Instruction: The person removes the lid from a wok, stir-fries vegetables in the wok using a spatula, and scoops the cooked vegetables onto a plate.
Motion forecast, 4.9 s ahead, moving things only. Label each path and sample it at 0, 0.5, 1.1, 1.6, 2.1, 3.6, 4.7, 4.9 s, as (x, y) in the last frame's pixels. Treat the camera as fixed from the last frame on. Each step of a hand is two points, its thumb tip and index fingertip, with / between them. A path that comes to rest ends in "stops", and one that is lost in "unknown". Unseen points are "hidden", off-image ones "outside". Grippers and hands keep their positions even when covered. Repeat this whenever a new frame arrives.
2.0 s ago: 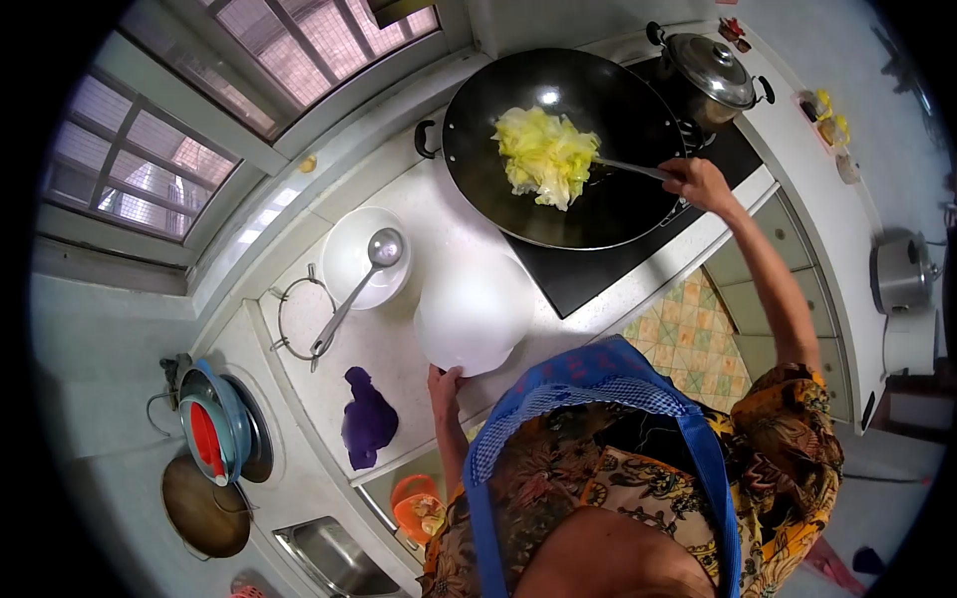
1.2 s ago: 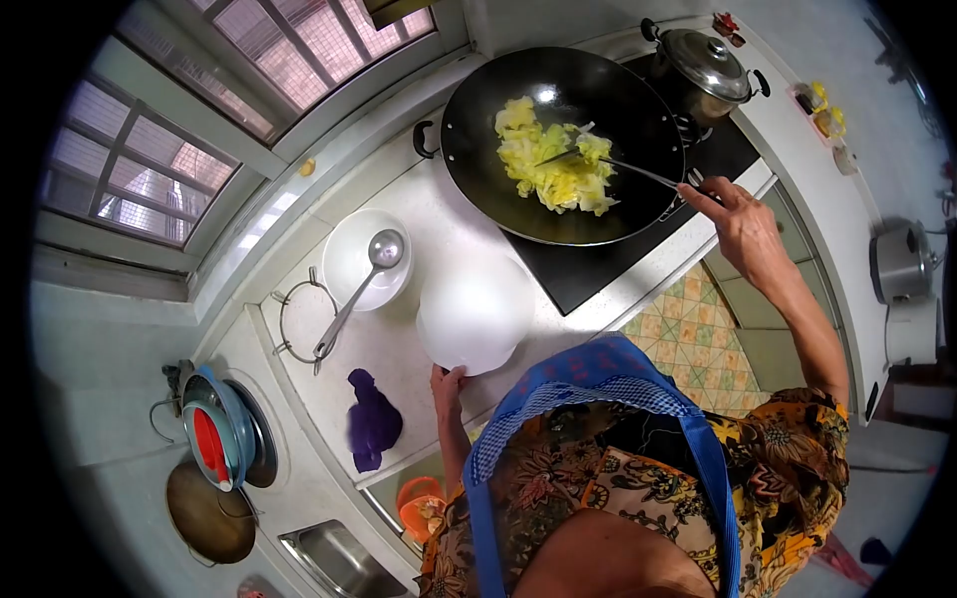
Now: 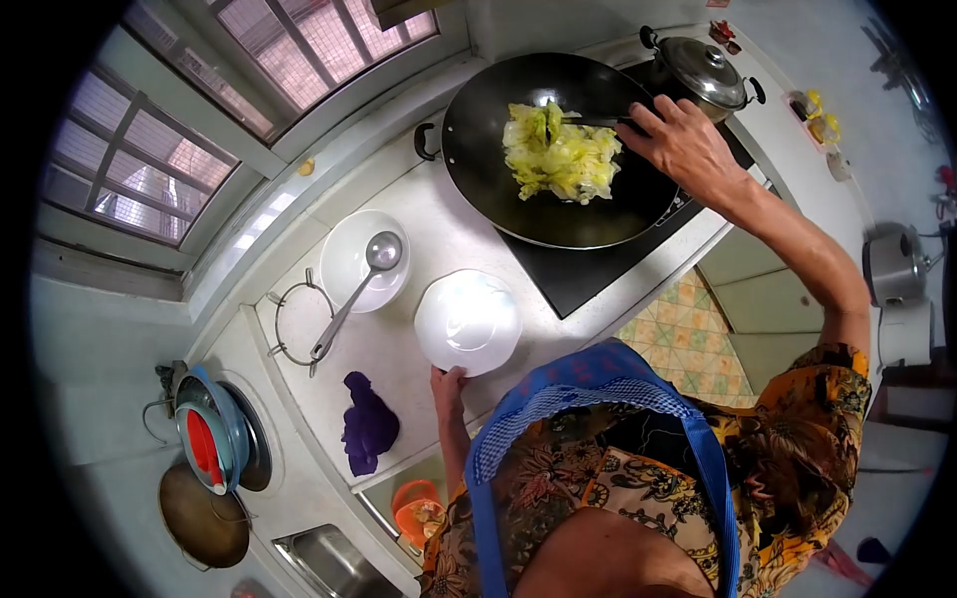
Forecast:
metal spatula: (595, 123) (574, 133) (611, 166) (593, 131) (643, 116) (556, 101) (600, 164) (595, 179)
stir-fried cabbage: (561, 152) (548, 158) (554, 154) (559, 160) (559, 160) (531, 157) (527, 160) (521, 158)
left hand: (462, 368)/(453, 354) (462, 369)/(458, 353) (463, 370)/(461, 352) (462, 369)/(457, 350) (467, 372)/(462, 351) (466, 375)/(463, 354) (455, 387)/(454, 362) (443, 382)/(444, 353)
right hand: (655, 142)/(638, 124) (628, 134)/(629, 133) (686, 176)/(685, 181) (653, 193)/(648, 164) (712, 134)/(696, 114) (567, 89)/(580, 72) (651, 178)/(644, 175) (630, 202)/(620, 196)

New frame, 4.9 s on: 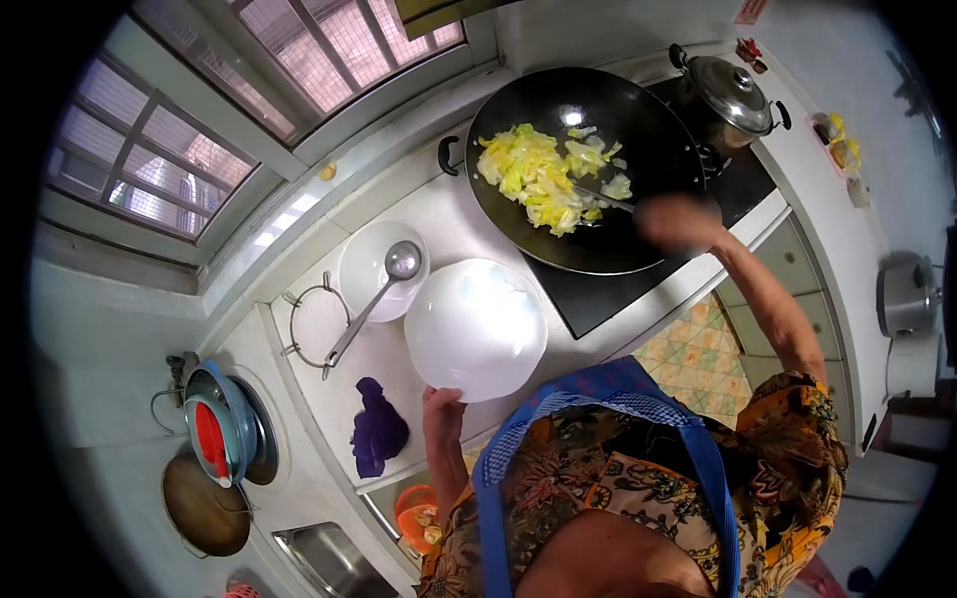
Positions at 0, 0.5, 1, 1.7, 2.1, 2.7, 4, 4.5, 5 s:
metal spatula: (613, 202) (607, 195) (644, 182) (669, 169) (662, 187) (644, 188) (603, 198) (606, 137) (604, 124)
white plate: (476, 330) (480, 292) (501, 267) (566, 185) (558, 186) (531, 198) (484, 316) (487, 317) (488, 329)
stir-fried cabbage: (541, 176) (545, 175) (562, 162) (583, 116) (571, 179) (540, 202) (493, 314) (494, 311) (493, 322)
left hand: (456, 392)/(458, 364) (451, 354)/(450, 322) (470, 319)/(471, 291) (546, 227)/(543, 206) (534, 231)/(533, 204) (501, 233)/(508, 220) (460, 354)/(477, 336) (466, 356)/(477, 338) (467, 374)/(471, 351)
right hand: (645, 227)/(637, 220) (643, 228)/(638, 221) (693, 223)/(682, 209) (740, 243)/(729, 215) (739, 262)/(732, 224) (726, 275)/(722, 241) (640, 211)/(633, 206) (634, 131)/(643, 134) (628, 111)/(636, 114)

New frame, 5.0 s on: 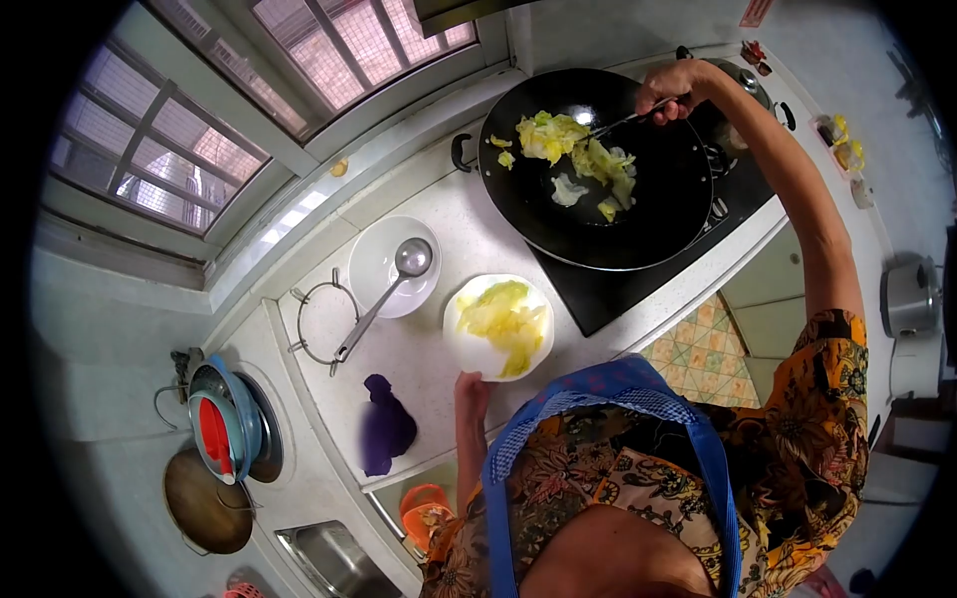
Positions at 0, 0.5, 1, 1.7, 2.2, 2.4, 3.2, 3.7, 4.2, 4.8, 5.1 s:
metal spatula: (616, 124) (620, 175) (652, 186) (684, 193) (693, 152) (696, 139) (653, 136) (672, 103) (677, 222) (666, 201) (676, 208)
white plate: (498, 327) (488, 302) (523, 251) (573, 181) (586, 184) (591, 181) (584, 181) (553, 201) (465, 309) (480, 302) (491, 293)
stir-fried cabbage: (502, 321) (492, 297) (530, 251) (582, 173) (589, 178) (593, 176) (586, 183) (554, 200) (466, 305) (481, 299) (493, 290)
left hand: (477, 372)/(481, 350) (449, 364)/(454, 332) (485, 302)/(492, 272) (534, 213)/(542, 199) (550, 219)/(559, 202) (554, 215)/(562, 196) (547, 220)/(554, 195) (512, 252)/(517, 225) (440, 379)/(434, 341) (453, 374)/(454, 335) (460, 361)/(463, 324)
right hand: (640, 111)/(649, 115) (661, 191)/(663, 192) (696, 220)/(691, 214) (762, 228)/(751, 209) (776, 154)/(758, 132) (781, 132)/(764, 109) (767, 166)/(736, 141) (772, 172)/(760, 137) (745, 202)/(738, 207) (732, 192)/(728, 198) (723, 203)/(723, 199)

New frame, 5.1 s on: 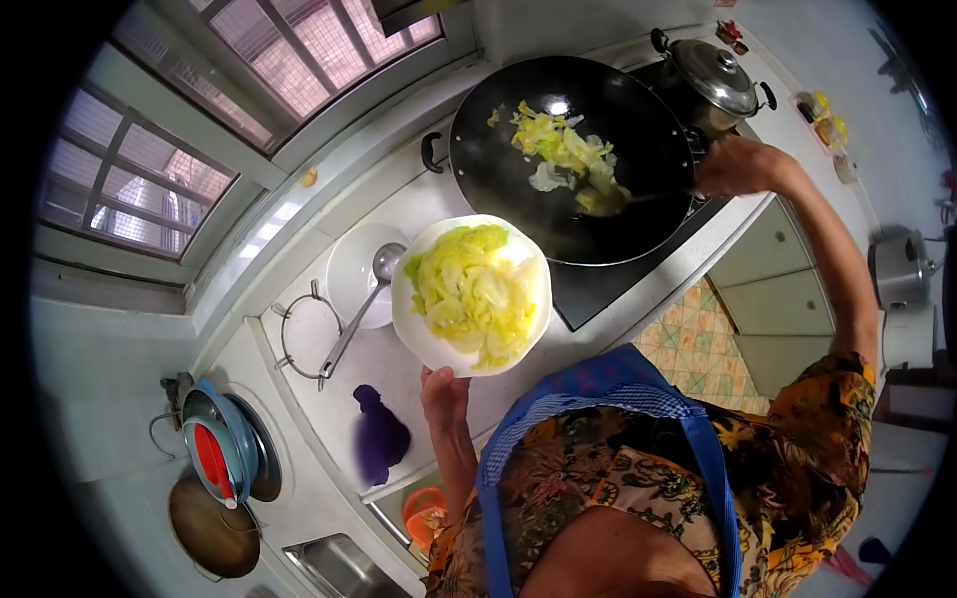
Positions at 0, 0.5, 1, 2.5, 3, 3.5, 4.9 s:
metal spatula: (655, 196) (655, 130) (600, 110) (586, 103) (604, 140) (622, 151) (655, 163)
white plate: (471, 296) (478, 294) (479, 294) (466, 294) (469, 289) (475, 279) (500, 235)
stir-fried cabbage: (473, 293) (480, 291) (481, 291) (467, 291) (470, 286) (477, 275) (503, 233)
left hand: (446, 368)/(446, 329) (452, 367)/(451, 329) (450, 367)/(453, 329) (441, 369)/(441, 329) (443, 364)/(443, 324) (446, 356)/(447, 312) (474, 297)/(473, 266)
right hand: (704, 188)/(704, 184) (705, 108)/(710, 113) (655, 97)/(646, 90) (603, 78)/(615, 75) (639, 124)/(659, 129) (660, 150)/(655, 149) (728, 232)/(722, 206)

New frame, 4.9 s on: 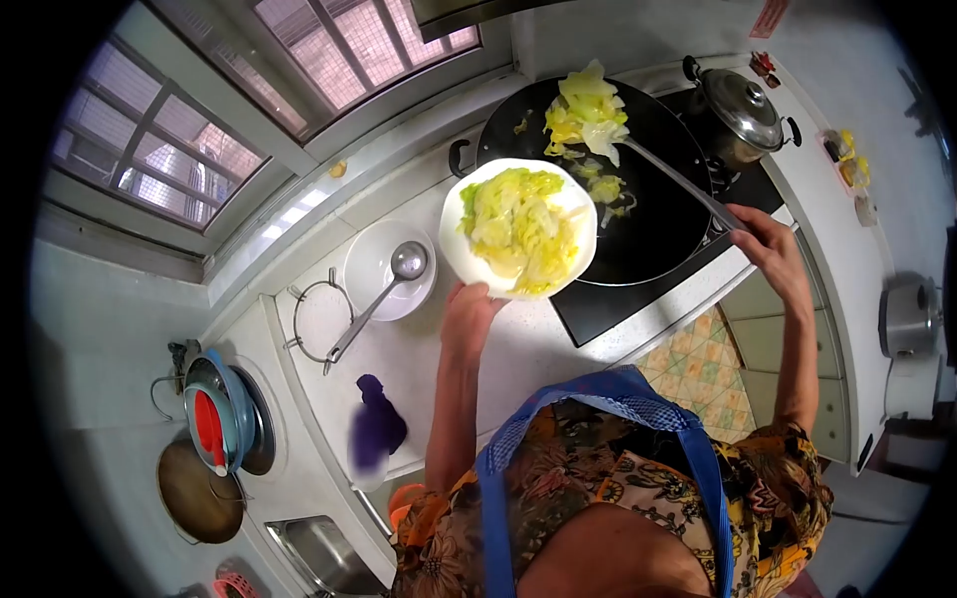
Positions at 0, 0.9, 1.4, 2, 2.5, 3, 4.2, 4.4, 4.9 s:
metal spatula: (665, 169) (669, 145) (691, 133) (681, 221) (637, 176) (626, 146) (621, 145) (618, 156) (605, 159)
white plate: (517, 229) (550, 185) (524, 200) (479, 274) (484, 277) (478, 278) (492, 268) (493, 271) (496, 248)
stir-fried cabbage: (520, 227) (552, 178) (524, 195) (480, 268) (483, 269) (478, 273) (492, 264) (495, 265) (497, 245)
left hand: (487, 285)/(489, 257) (515, 233)/(519, 205) (485, 260)/(487, 229) (454, 346)/(454, 306) (460, 347)/(457, 308) (455, 350)/(454, 314) (462, 339)/(464, 301) (461, 340)/(465, 303) (463, 310)/(469, 277)
right hand: (733, 235)/(728, 212) (772, 246)/(769, 208) (771, 210)/(765, 181) (735, 228)/(731, 227) (691, 187)/(680, 179) (680, 145)/(668, 146) (667, 154)/(664, 154) (668, 171)/(664, 167) (652, 194)/(646, 184)

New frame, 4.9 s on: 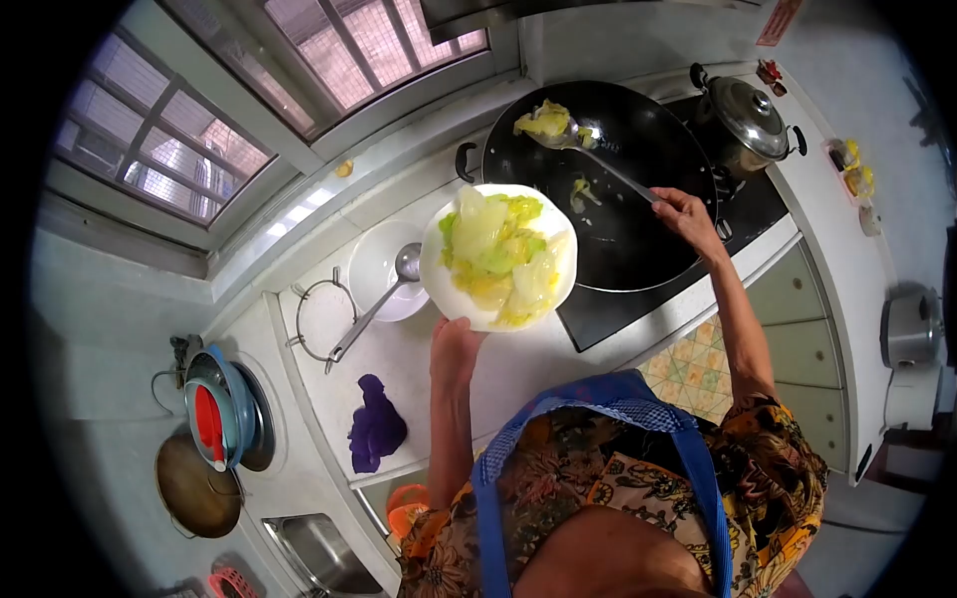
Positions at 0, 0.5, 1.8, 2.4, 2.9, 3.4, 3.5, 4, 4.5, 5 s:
metal spatula: (610, 169) (647, 193) (676, 230) (622, 176) (619, 117) (675, 165) (673, 168) (656, 169) (614, 157) (607, 144)
white plate: (498, 257) (514, 230) (478, 295) (474, 299) (471, 296) (478, 291) (480, 291) (471, 300) stops
stir-fried cabbage: (499, 254) (517, 224) (481, 288) (476, 290) (473, 287) (479, 284) (481, 284) (472, 293) stops
left hand: (464, 318)/(471, 285) (481, 288)/(488, 254) (449, 367)/(449, 325) (450, 368)/(450, 328) (446, 365)/(447, 326) (450, 362)/(451, 321) (450, 361)/(451, 320) (447, 371)/(448, 332) stops
right hand: (655, 205)/(650, 195) (754, 272)/(750, 234) (732, 246)/(726, 239) (672, 193)/(668, 187) (666, 125)/(659, 110) (727, 167)/(722, 159) (723, 169)/(718, 161) (703, 164)/(699, 157) (668, 149)/(664, 147) (653, 131)/(653, 129)

